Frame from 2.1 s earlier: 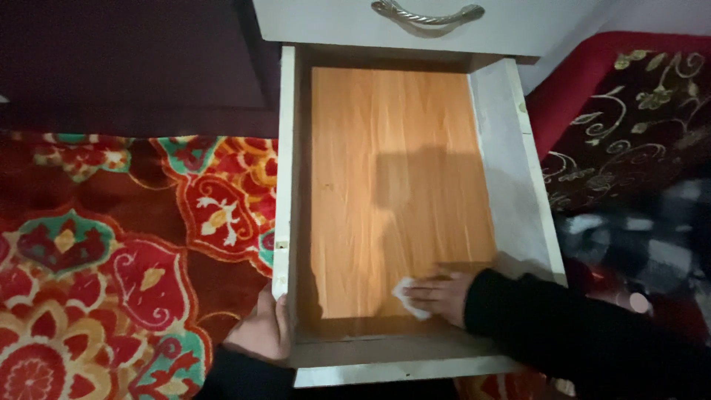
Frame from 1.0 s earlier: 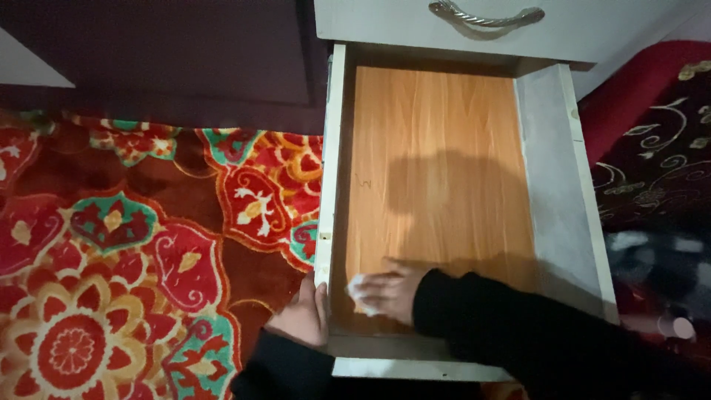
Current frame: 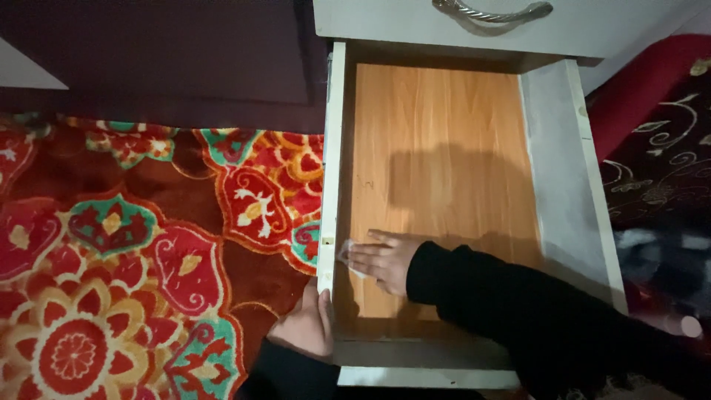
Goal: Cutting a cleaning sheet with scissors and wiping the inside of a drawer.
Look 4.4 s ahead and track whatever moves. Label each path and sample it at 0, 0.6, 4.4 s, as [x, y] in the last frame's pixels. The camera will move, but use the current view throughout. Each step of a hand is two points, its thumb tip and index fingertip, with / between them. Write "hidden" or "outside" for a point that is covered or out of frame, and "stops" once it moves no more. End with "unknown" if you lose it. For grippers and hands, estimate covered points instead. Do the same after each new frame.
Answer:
white cleaning sheet: [350, 257] [349, 166] [504, 146]
left hand: [326, 293]/[315, 285] [324, 308]/[311, 291] [313, 276]/[303, 281]
right hand: [372, 284]/[347, 267] [346, 209]/[348, 182] [480, 166]/[499, 149]

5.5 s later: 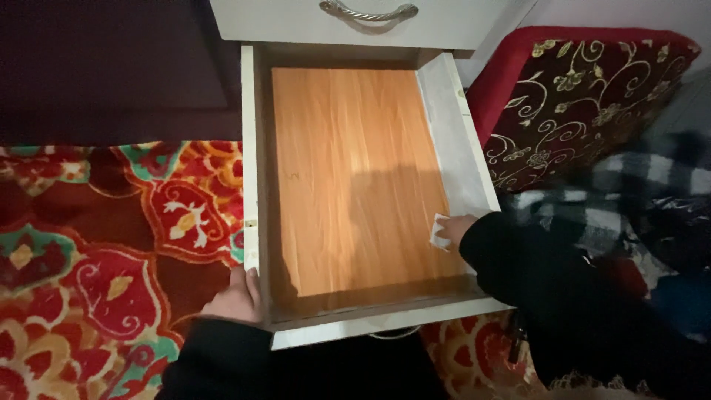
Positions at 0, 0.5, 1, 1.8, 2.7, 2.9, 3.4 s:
white cleaning sheet: [440, 231] [453, 265] [459, 288] [316, 312] [302, 273] [304, 270] [311, 236]
left hand: [253, 271]/[244, 278] [254, 271]/[242, 272] [261, 274]/[252, 283] [264, 276]/[255, 274] [270, 277]/[261, 282] [268, 278]/[259, 277] [266, 283]/[259, 283]
right hand: [449, 248]/[437, 238] [464, 275]/[448, 257] [454, 286]/[460, 282] [311, 302]/[332, 297] [339, 279]/[310, 270] [354, 284]/[309, 268] [332, 276]/[313, 242]

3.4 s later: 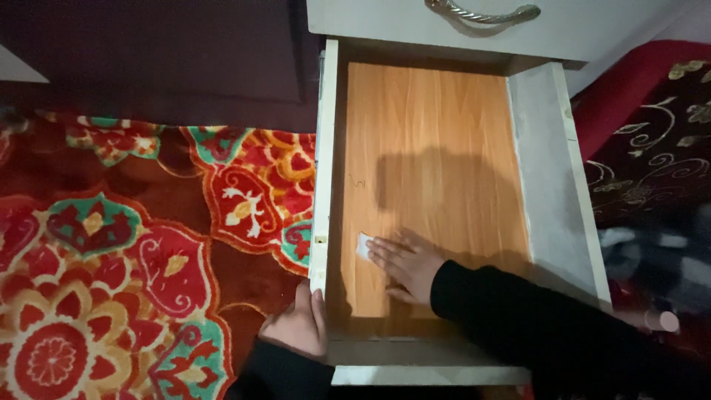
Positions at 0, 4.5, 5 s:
white cleaning sheet: [366, 247] [350, 120] [481, 144]
right hand: [382, 293]/[367, 254] [342, 151]/[346, 126] [460, 160]/[480, 144]

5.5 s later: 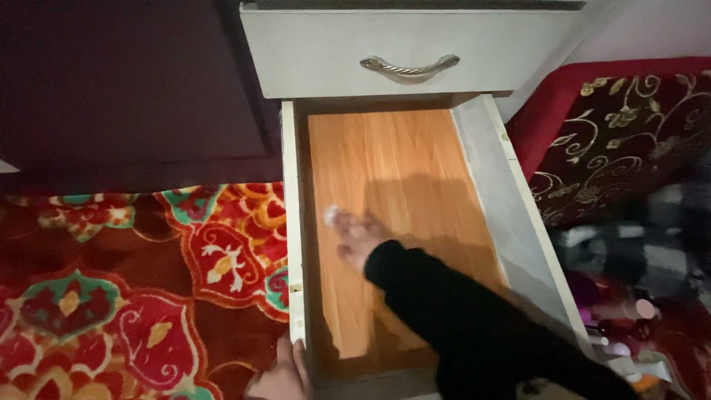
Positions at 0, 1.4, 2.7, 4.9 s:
white cleaning sheet: [331, 216] [471, 232] [391, 345] [396, 224]
left hand: [299, 343]/[287, 347] [300, 338]/[288, 332] [304, 333]/[292, 327] [296, 342]/[285, 337]
right hand: [340, 246]/[327, 217] [441, 259]/[468, 233] [419, 347]/[392, 348] [415, 216]/[403, 222]

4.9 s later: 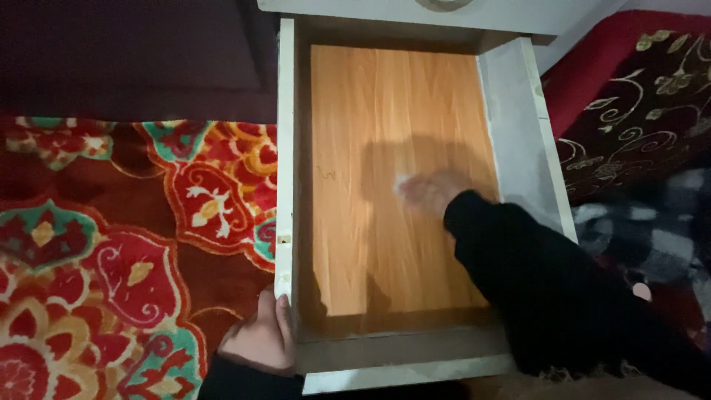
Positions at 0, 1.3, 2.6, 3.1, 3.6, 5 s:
white cleaning sheet: [402, 184] [370, 202] [303, 47] [305, 42] [294, 53] [285, 320]
right hand: [424, 177]/[410, 183] [384, 242]/[371, 208] [319, 53]/[295, 42] [322, 56]/[297, 30] [299, 69]/[284, 45] [306, 337]/[274, 318]

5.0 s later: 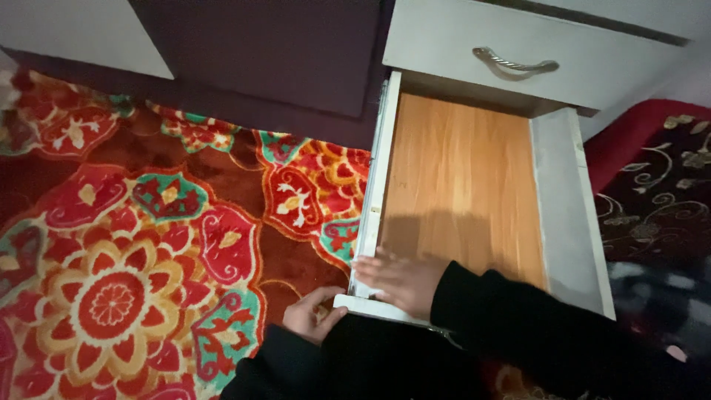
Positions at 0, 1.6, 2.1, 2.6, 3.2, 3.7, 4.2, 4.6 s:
white cleaning sheet: [364, 278] [561, 121] hidden hidden [642, 342] [610, 345] [569, 334] [468, 317]
right hand: [379, 294]/[356, 275] [562, 141]/[558, 125] [567, 181]/[555, 169] [589, 259]/[570, 245] [657, 357]/[650, 335] [591, 366]/[610, 339] [563, 352]/[574, 323] [469, 332]/[467, 306]

